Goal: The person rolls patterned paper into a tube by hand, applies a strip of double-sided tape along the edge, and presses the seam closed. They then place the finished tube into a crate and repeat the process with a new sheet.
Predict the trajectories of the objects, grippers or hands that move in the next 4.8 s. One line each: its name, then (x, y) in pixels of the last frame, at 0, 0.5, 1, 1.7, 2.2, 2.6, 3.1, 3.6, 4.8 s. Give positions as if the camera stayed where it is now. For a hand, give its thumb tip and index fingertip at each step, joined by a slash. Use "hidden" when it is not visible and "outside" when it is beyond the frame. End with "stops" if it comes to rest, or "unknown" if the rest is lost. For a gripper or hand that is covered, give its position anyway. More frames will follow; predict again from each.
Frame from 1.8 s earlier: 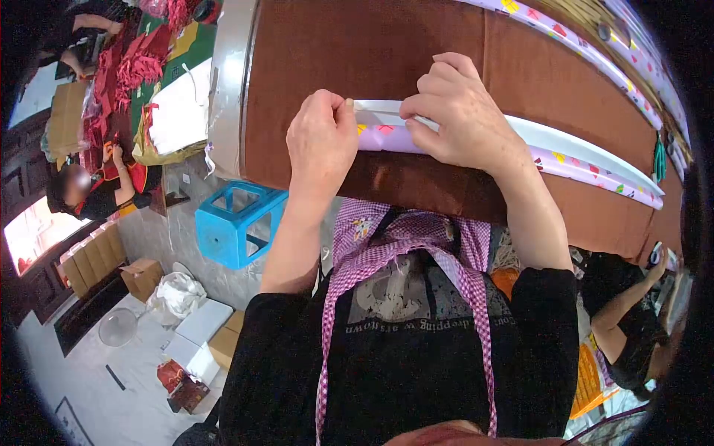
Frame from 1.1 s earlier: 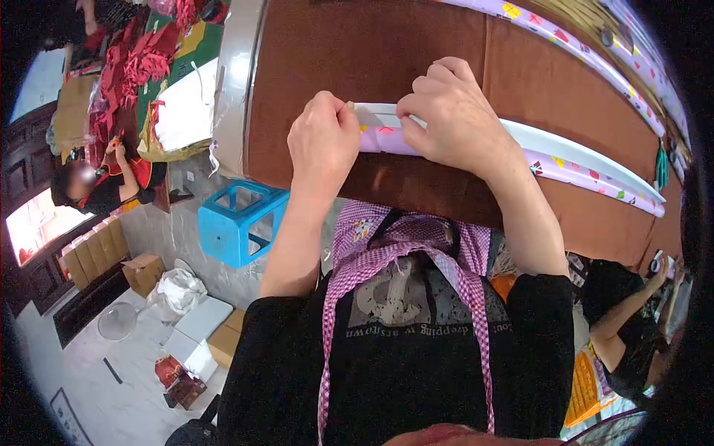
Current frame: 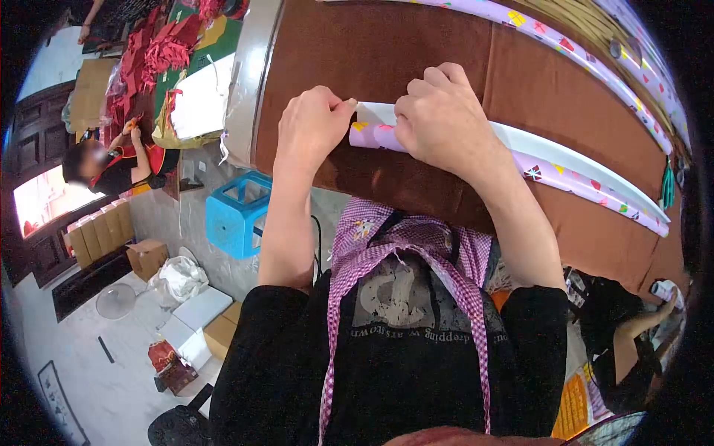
lilac patterned paper tube: (531, 167) (532, 169) (530, 167) (541, 169) (529, 169) (544, 172) (542, 168) (537, 167) (569, 184)
left hand: (349, 102)/(334, 110) (371, 129)/(361, 116) (386, 151)/(384, 123) (387, 152)/(384, 126) (386, 150)/(384, 122) (385, 153)/(386, 119) (386, 154)/(382, 122) (383, 156)/(379, 125) (439, 161)/(434, 124)
right hand: (406, 117)/(414, 116) (407, 114)/(414, 115) (409, 115)/(416, 116) (480, 125)/(463, 106) (501, 122)/(473, 103) (556, 163)/(548, 147) (557, 164)/(546, 149) (550, 161)/(538, 148) (548, 165)/(542, 151)

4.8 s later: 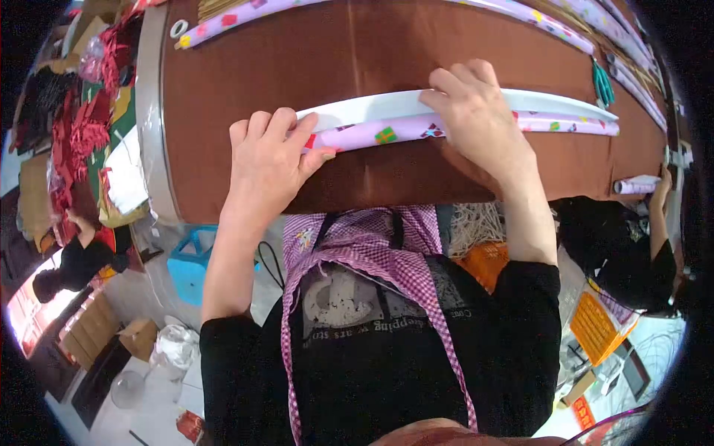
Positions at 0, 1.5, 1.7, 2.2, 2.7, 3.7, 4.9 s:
lilac patterned paper tube: (474, 120) (389, 154) (380, 153) (390, 151) (408, 151) (396, 151) (474, 154)
left hand: (328, 154)/(310, 121) (334, 170)/(330, 132) (333, 170)/(329, 132) (335, 172)/(333, 131) (334, 172)/(336, 130) (336, 175)/(334, 132) (466, 174)/(476, 135)
right hand: (445, 112)/(432, 100) (358, 136)/(355, 130) (376, 134)/(356, 125) (498, 141)/(487, 131) (506, 143)/(492, 132) (503, 147)/(487, 132) (498, 143)/(493, 136)

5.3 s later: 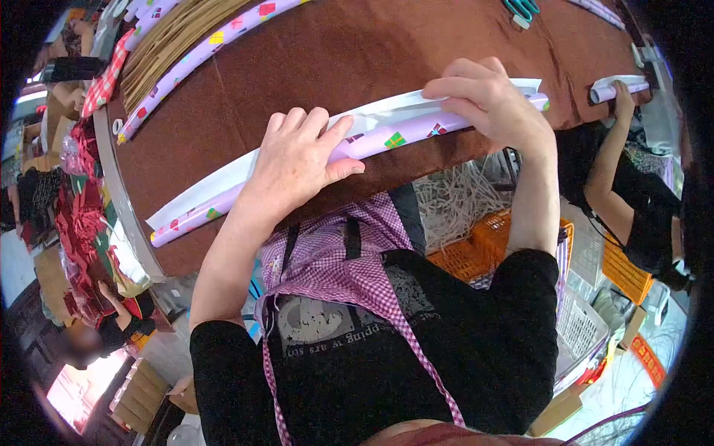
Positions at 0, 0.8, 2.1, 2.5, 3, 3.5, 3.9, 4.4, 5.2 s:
lilac patterned paper tube: (344, 149) (355, 143) (377, 132) (391, 121) (391, 122) (385, 125) (391, 122) (368, 133) (347, 142)
left hand: (354, 168)/(347, 122) (355, 172)/(348, 121) (456, 139)/(445, 95) (458, 137)/(451, 96) (461, 142)/(452, 93) unknown
right hand: (451, 104)/(433, 94) (485, 97)/(468, 89) (473, 101)/(463, 91) (486, 100)/(475, 92) (533, 88)/(524, 84) (525, 100)/(515, 83) (524, 101)/(516, 81) (520, 101)/(511, 88) (488, 113)/(482, 102)

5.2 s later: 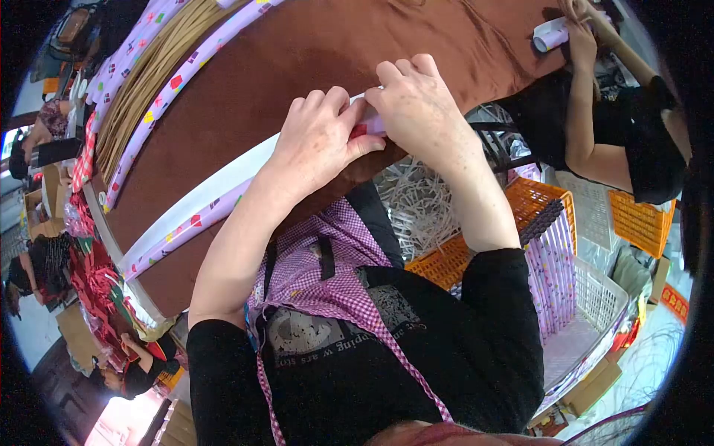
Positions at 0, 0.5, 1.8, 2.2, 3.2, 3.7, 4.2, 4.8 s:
lilac patterned paper tube: (245, 186) (256, 177) (258, 177) (259, 175) (256, 177) stops
left hand: (379, 146)/(358, 110) (383, 149)/(363, 104) (399, 142)/(373, 98) (399, 83)/(401, 73) (411, 84)/(405, 75) (413, 86)/(412, 80) stops
right hand: (386, 109)/(379, 99) (436, 84)/(425, 78) (430, 91)/(420, 81) (432, 87)/(424, 75) (438, 83)/(437, 76) (430, 85)/(433, 77) (440, 92)/(433, 64) (432, 85)/(430, 75)

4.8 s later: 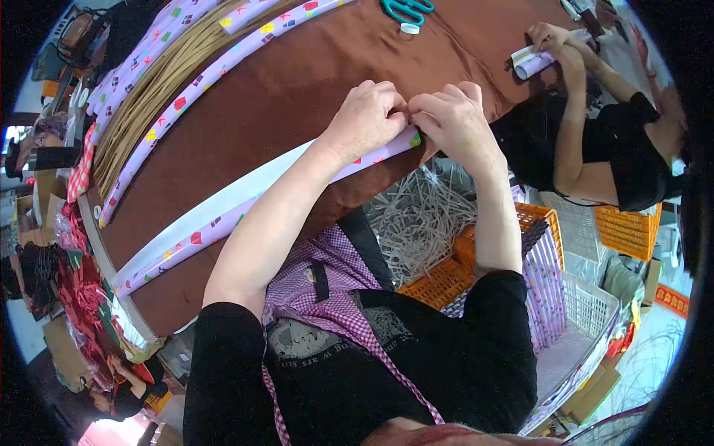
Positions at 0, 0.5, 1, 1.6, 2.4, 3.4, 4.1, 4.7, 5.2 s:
lilac patterned paper tube: (252, 200) (249, 202) (251, 201) (251, 198) (251, 198) (251, 198) (251, 198) (217, 219) (212, 221)
white double-sided tape roll: hidden hidden (444, 110) (419, 101) (419, 115) (409, 88) (431, 59) (436, 63) (436, 63)
left hand: (401, 117)/(400, 114) (402, 121)/(402, 119) (405, 113)/(402, 100) (400, 94)/(408, 84) (412, 106)/(425, 97) (397, 81)/(411, 72) (376, 66)/(381, 54) (373, 60)/(375, 56) (204, 224)/(202, 224)
right hand: (419, 117)/(417, 108) (418, 125)/(413, 120) (452, 75)/(449, 73) (452, 83)/(440, 71) (429, 91)/(409, 77) (425, 98)/(424, 66) (431, 74)/(429, 60) (359, 167)/(343, 139) (381, 152)/(367, 132)

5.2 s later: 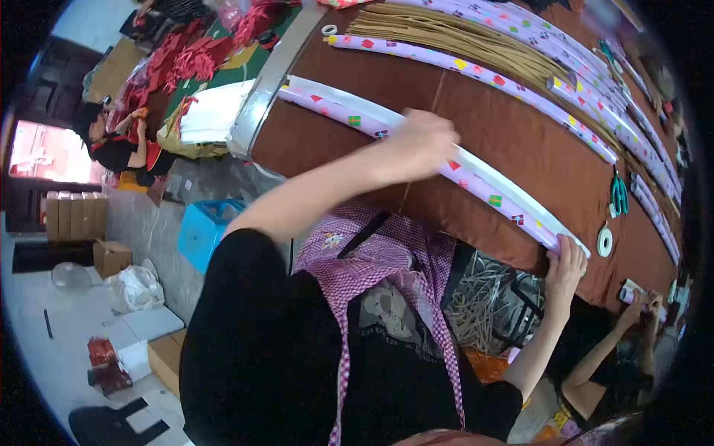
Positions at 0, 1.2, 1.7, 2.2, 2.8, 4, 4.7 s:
lilac patterned paper tube: (446, 162) (468, 208) (452, 192) (458, 173) (494, 35) (474, 157) (428, 137)
left hand: (443, 157)/(439, 154) (346, 156)/(344, 141) (339, 151)/(341, 137) (333, 158)/(341, 137) (360, 34)/(365, 8) (373, 137)/(381, 118) (375, 142)/(374, 124)
right hand: (554, 253)/(562, 237) (568, 258)/(572, 252) (501, 220)/(514, 207) (473, 222)/(484, 215) (592, 116)/(597, 93) (532, 202)/(547, 185) (567, 196)/(568, 185)

